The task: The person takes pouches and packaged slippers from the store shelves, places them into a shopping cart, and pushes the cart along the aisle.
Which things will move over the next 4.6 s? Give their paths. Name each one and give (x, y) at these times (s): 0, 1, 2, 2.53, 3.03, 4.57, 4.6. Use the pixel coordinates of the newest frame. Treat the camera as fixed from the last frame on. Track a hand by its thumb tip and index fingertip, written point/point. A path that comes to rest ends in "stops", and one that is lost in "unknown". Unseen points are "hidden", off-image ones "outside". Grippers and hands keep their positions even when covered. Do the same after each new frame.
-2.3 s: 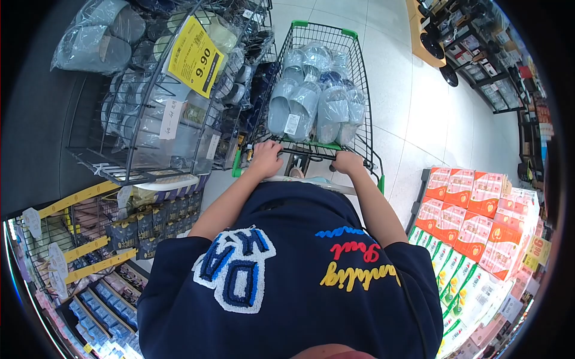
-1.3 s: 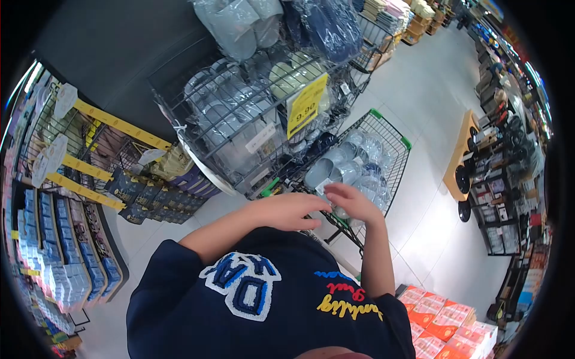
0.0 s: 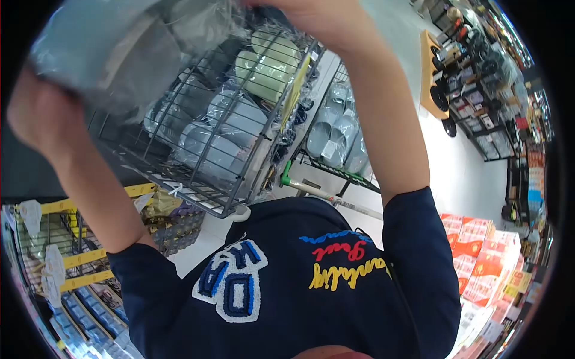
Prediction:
bagged pair of light blue-grey slippers: (135, 49) (382, 121) (395, 102) stops
bagged pair of light blue-grey slippers: hidden (168, 23) (168, 23) (168, 23) (159, 19) (396, 65) (396, 68)
right hand: outside (406, 134)/(397, 131) (398, 137)/(397, 141) (380, 46)/(381, 33) (166, 29)/(171, 24) (462, 73)/(445, 61) (462, 73)/(445, 61)

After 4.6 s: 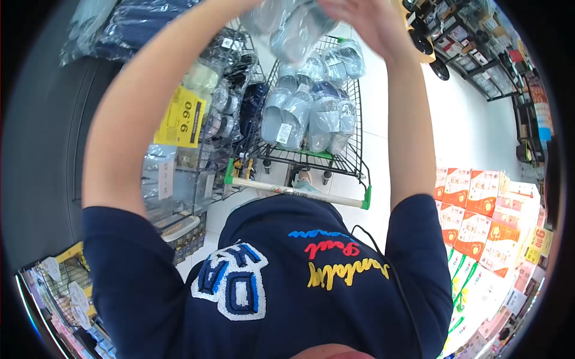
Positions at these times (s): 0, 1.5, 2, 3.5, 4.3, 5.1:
wire shopping cart with green trim: (308, 121) (313, 115) (314, 114) (313, 116) (308, 125) (299, 167)
bagged pair of light blue-grey slippers: (289, 25) (299, 92) stops
left hand: outside (298, 167)/(295, 156) (291, 162)/(290, 159) (292, 162)/(290, 159) (287, 173)/(284, 168) (274, 218)/(273, 213)
right hand: outside (338, 177)/(340, 167) (338, 168)/(345, 171) (338, 168)/(346, 168) (333, 179)/(340, 178) (321, 228)/(327, 225)

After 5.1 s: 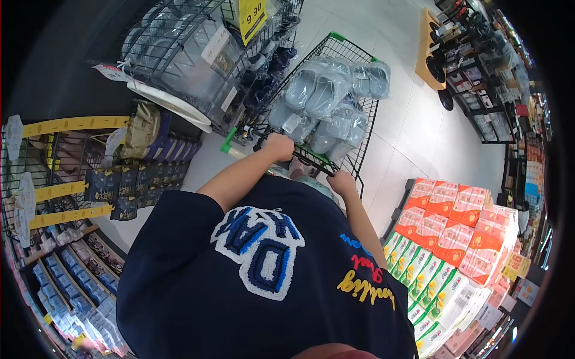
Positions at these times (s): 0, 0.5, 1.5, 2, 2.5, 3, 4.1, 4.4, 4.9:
wire shopping cart with green trim: (322, 112) (314, 143) (299, 197) (274, 220) (259, 249) (252, 269) (231, 275) (232, 282) (224, 289)
left hand: (285, 154)/(284, 151) (277, 185)/(275, 179) (267, 243)/(265, 236) (243, 257)/(242, 250) (229, 274)/(228, 268) (224, 293)/(224, 287) (200, 295)/(201, 289) (194, 292)/(193, 284) (186, 292)/(185, 285)
right hand: (329, 178)/(333, 179) (321, 206)/(325, 205) (310, 253)/(317, 249) (285, 271)/(293, 269) (267, 291)/(274, 289) (261, 305)/(268, 302) (232, 313)/(238, 313) (220, 313)/(225, 312) (209, 313)/(215, 313)

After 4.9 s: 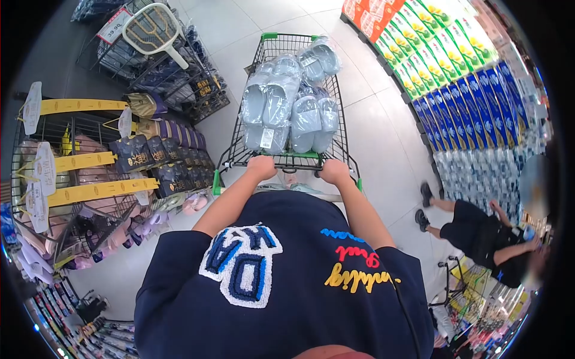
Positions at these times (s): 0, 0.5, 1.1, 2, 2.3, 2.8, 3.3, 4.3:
wire shopping cart with green trim: (289, 109) (284, 132) (280, 144) (275, 169) (278, 174) (274, 195) (262, 205) (250, 222)
left hand: (274, 170)/(268, 168) (262, 204)/(256, 200) (249, 220)/(245, 215) (220, 234)/(219, 227) (217, 234)/(216, 227) (215, 252)/(214, 245) (203, 259)/(204, 254) (185, 259)/(187, 255)
right hand: (321, 173)/(328, 172) (308, 208)/(315, 206) (293, 228)/(300, 226) (259, 253)/(265, 253) (250, 258)/(259, 258) (247, 272)/(256, 272) (232, 281)/(240, 281) (210, 284)/(217, 284)

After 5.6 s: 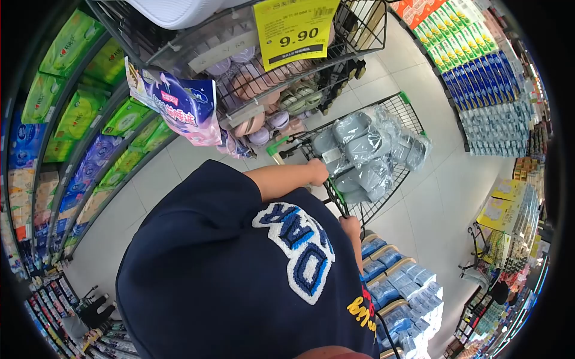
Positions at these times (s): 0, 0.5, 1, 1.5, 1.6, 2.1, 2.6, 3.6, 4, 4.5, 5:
wire shopping cart with green trim: (361, 162) (358, 156) (359, 156) (363, 157) (363, 157) (363, 157) (363, 157) (398, 125) (407, 110) (407, 94) (405, 73)
left hand: (317, 182)/(316, 180) (305, 176)/(305, 174) (306, 182)/(311, 178) (273, 181)/(279, 179) (271, 180)/(275, 179) (304, 185)/(303, 183) (319, 187)/(302, 179) (377, 152)/(366, 152) (394, 134)/(383, 134) (405, 118)/(397, 120) (417, 90)/(412, 92)
right hand: (342, 218)/(344, 221) (329, 216)/(332, 218) (330, 209)/(335, 206) (283, 160)/(282, 153) (280, 161)/(279, 156) (321, 212)/(324, 207) (346, 226)/(342, 234) (410, 192)/(406, 198) (428, 169)/(425, 175) (441, 142)/(440, 148) (446, 109)/(445, 115)

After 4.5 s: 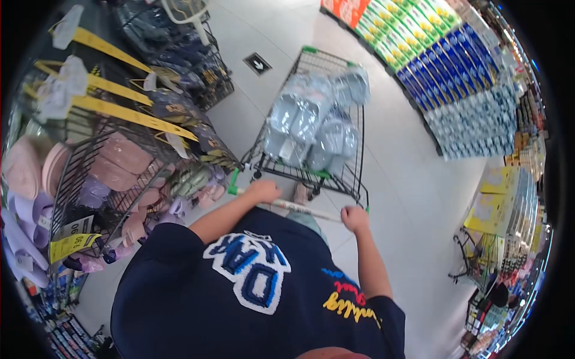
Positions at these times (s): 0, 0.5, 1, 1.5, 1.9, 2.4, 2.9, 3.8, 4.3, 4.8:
wire shopping cart with green trim: (313, 130) (312, 97) (307, 64) (300, 41) (291, 28) (269, 20) (253, 13) (239, 10) (241, 5) (243, 10)
left hand: (279, 192)/(273, 193) (301, 142)/(296, 146) (312, 104)/(306, 110) (313, 66)/(307, 75) (306, 47)/(301, 54) (285, 28)/(282, 36) (263, 18)/(257, 22) (249, 33)/(254, 40) (239, 1)/(240, 5) (236, 13)/(231, 16)
right hand: (343, 210)/(345, 214) (364, 151)/(365, 156) (367, 99)/(368, 104) (360, 61)/(362, 65) (349, 37)/(350, 42) (324, 15)/(326, 20) (302, 7)/(305, 11) outside/(282, 2) stops

